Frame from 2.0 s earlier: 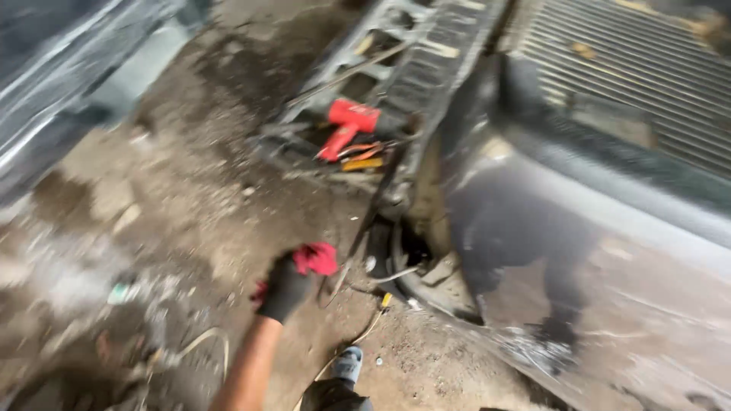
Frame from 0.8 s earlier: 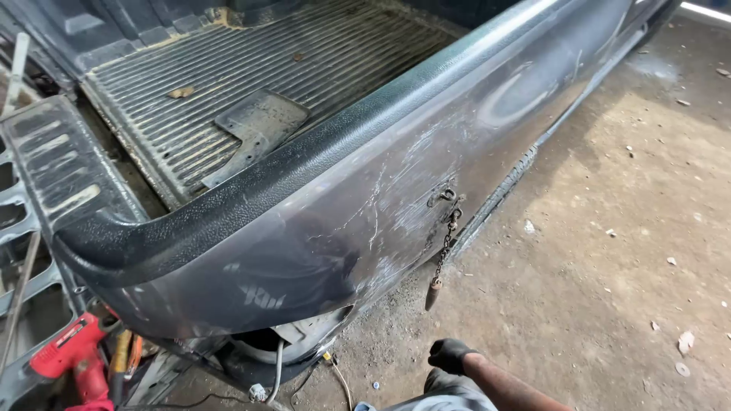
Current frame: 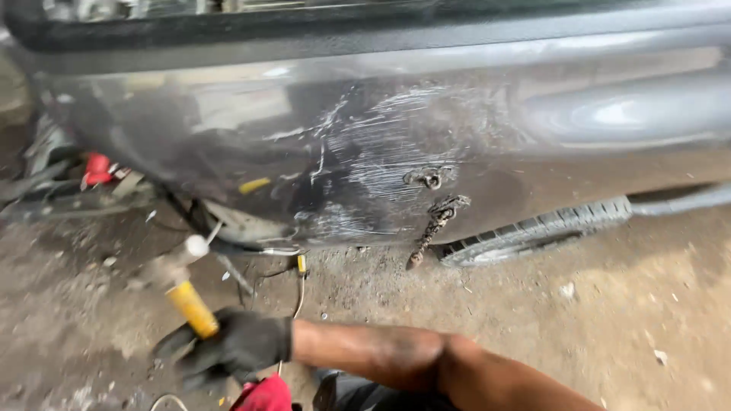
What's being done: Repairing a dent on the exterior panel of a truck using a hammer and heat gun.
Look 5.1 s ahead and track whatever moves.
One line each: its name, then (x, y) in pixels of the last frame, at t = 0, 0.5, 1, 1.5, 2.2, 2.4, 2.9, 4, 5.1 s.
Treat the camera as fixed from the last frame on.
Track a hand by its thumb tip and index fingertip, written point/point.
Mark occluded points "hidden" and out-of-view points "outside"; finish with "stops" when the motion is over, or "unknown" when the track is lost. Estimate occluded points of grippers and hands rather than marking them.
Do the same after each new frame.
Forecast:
ball-peen hammer with yellow handle: (200, 317) (483, 352) (590, 341) (584, 317) (570, 259) (563, 234) (566, 230) (585, 249) (593, 239)
red rag: hidden (407, 322) (466, 265) (482, 265) (487, 261) (494, 256) (495, 256) (500, 263) (502, 270)
short chain with pointed metal end: (427, 237) (427, 237) (473, 258) hidden hidden hidden hidden hidden hidden
right hand: (200, 376)/(182, 364) (481, 374)/(478, 364) (595, 357)/(588, 353) (598, 318)/(585, 316) (577, 263)/(566, 240) (576, 244)/(562, 227) (575, 247)/(563, 227) (587, 256)/(569, 240) (599, 242)/(586, 225)

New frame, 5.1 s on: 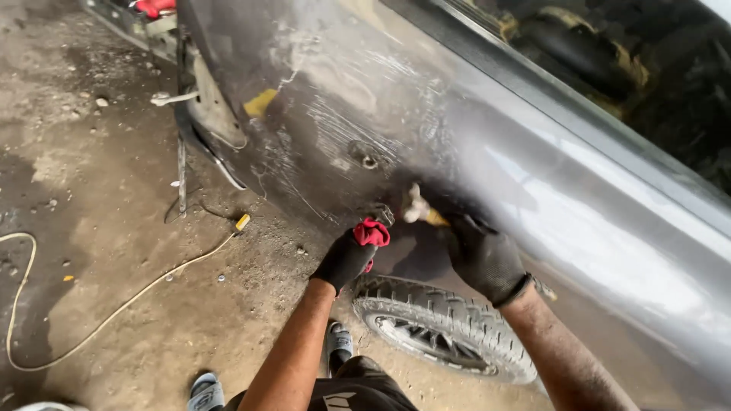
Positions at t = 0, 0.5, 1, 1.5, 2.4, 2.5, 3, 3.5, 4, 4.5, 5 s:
ball-peen hammer with yellow handle: (440, 220) (456, 194) (447, 183) (444, 189) (432, 191) (435, 167) (454, 206) (428, 189) (417, 178) (394, 145) (433, 181)
red rag: (370, 234) (376, 234) (371, 239) (373, 228) (379, 230) (378, 225) (372, 232) (378, 235) (384, 241) (390, 238) (393, 246)
short chain with pointed metal end: hidden (336, 272) (332, 274) (329, 269) hidden hidden hidden (335, 272) (333, 291) stops
left hand: (375, 243)/(385, 241) (378, 240)/(381, 244) (376, 240)/(377, 248) (378, 237)/(377, 241) (381, 244)/(388, 241) (381, 241)/(387, 240) (376, 242)/(381, 241) (379, 246)/(378, 253) (381, 252)/(377, 248) (385, 250)/(378, 247) (385, 261)/(380, 254)
right hand: (443, 229)/(441, 202) (460, 212)/(461, 186) (452, 198)/(451, 173) (450, 206)/(448, 182) (437, 191)/(436, 166) (437, 187)/(437, 162) (455, 215)/(454, 187) (432, 194)/(430, 168) (419, 179)/(415, 158) (397, 150)/(396, 130) (437, 187)/(434, 165)

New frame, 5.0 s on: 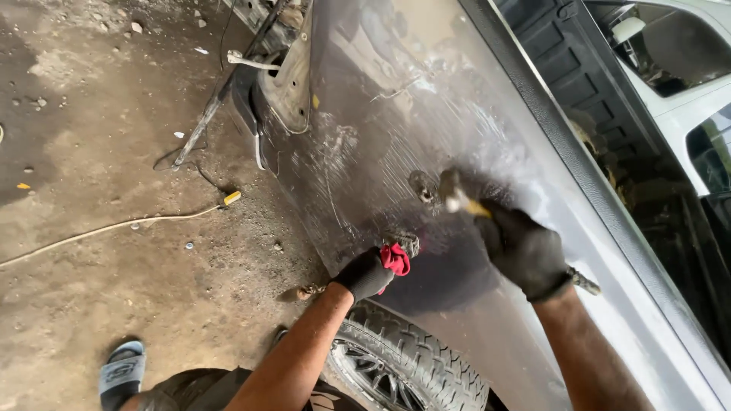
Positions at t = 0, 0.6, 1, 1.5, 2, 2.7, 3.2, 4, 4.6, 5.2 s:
ball-peen hammer with yellow handle: (479, 210) (473, 199) (470, 193) (466, 182) (465, 165) (478, 161) (494, 212) (490, 224) (433, 342) (437, 294)
left hand: (383, 272)/(380, 264) (380, 277)/(377, 271) (378, 279)/(376, 274) (383, 282)/(386, 267) (384, 273)/(390, 264) (385, 275)/(394, 266) (382, 270)/(380, 262) (393, 266)/(388, 264) (405, 269)/(409, 267) (393, 278)/(390, 265)
right hand: (481, 216)/(483, 196) (472, 212)/(475, 191) (471, 194)/(473, 174) (466, 184)/(468, 163) (465, 167)/(467, 148) (476, 181)/(479, 162) (492, 224)/(497, 199) (493, 237)/(498, 214) (433, 350)/(432, 350) (431, 302)/(443, 292)

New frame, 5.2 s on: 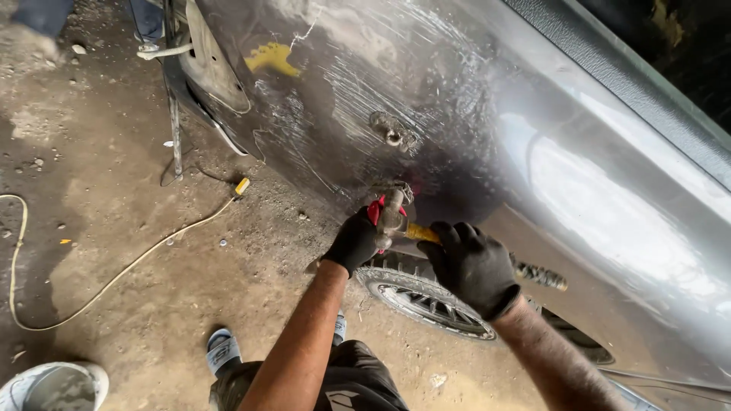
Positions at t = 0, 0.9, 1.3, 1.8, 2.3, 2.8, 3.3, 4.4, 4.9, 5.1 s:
ball-peen hammer with yellow handle: (428, 234) (436, 256) (371, 235) (357, 206) (347, 188) (344, 174) (335, 152) (334, 129) (299, 52) (328, 125)
red rag: (377, 211) (383, 213) (387, 216) (401, 228) (404, 228) (411, 235) (407, 231) (401, 233) (395, 218) (405, 226)
short chain with pointed metal end: (331, 258) (333, 245) (331, 270) (345, 280) (338, 272) (344, 288) (345, 277) (337, 280) (332, 262) (341, 269)
left hand: (390, 224)/(385, 211) (386, 222)/(386, 218) (398, 232)/(394, 240) (399, 242)/(392, 236) (393, 242)/(386, 242) (399, 249)/(393, 248) (398, 244)/(393, 240) (398, 243)/(407, 238) (390, 231)/(378, 225) (401, 236)/(390, 231)
right hand: (424, 245)/(435, 230) (436, 266)/(440, 255) (376, 245)/(373, 227) (354, 214)/(365, 203) (347, 196)/(361, 191) (340, 182)/(361, 177) (333, 158)/(354, 154) (331, 136)/(344, 118) (300, 68)/(316, 52) (328, 135)/(333, 116)

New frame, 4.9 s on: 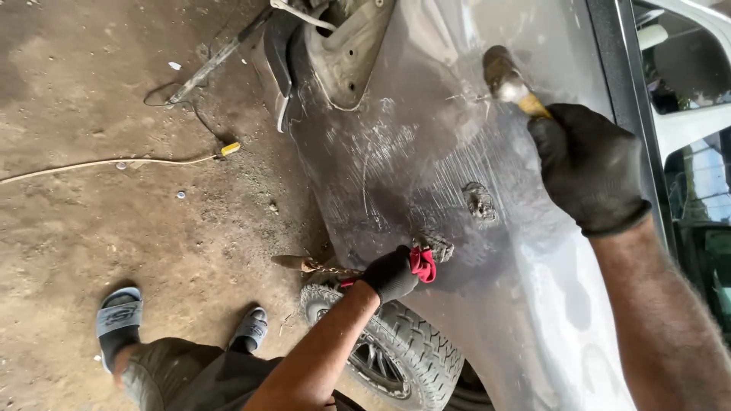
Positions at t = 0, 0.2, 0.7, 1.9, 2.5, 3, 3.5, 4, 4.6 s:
ball-peen hammer with yellow handle: (536, 110) (500, 169) (450, 176) (473, 165) (457, 132) (449, 116) (468, 146) (457, 184) (459, 183)
red rag: (423, 264) (426, 275) (429, 274) (422, 285) (427, 271) (433, 276) (430, 272) (430, 273) (433, 278)
short chain with pointed metal end: (343, 272) (345, 282) (349, 288) (343, 296) (348, 282) (351, 287) (356, 286) (345, 282) (351, 290)
left hand: (413, 272)/(403, 261) (418, 281)/(409, 271) (423, 282)/(416, 273) (416, 275)/(417, 269) (415, 285)/(415, 280) (421, 293)/(423, 288) (418, 286)/(419, 278) (418, 280)/(413, 276) (421, 287)/(417, 280)
right hand: (534, 122)/(543, 117) (497, 177)/(507, 165) (452, 180)/(463, 177) (469, 165)/(472, 158) (455, 147)/(461, 137) (447, 135)/(451, 125) (469, 162)/(473, 147) (457, 196)/(460, 190) (459, 190)/(464, 184)

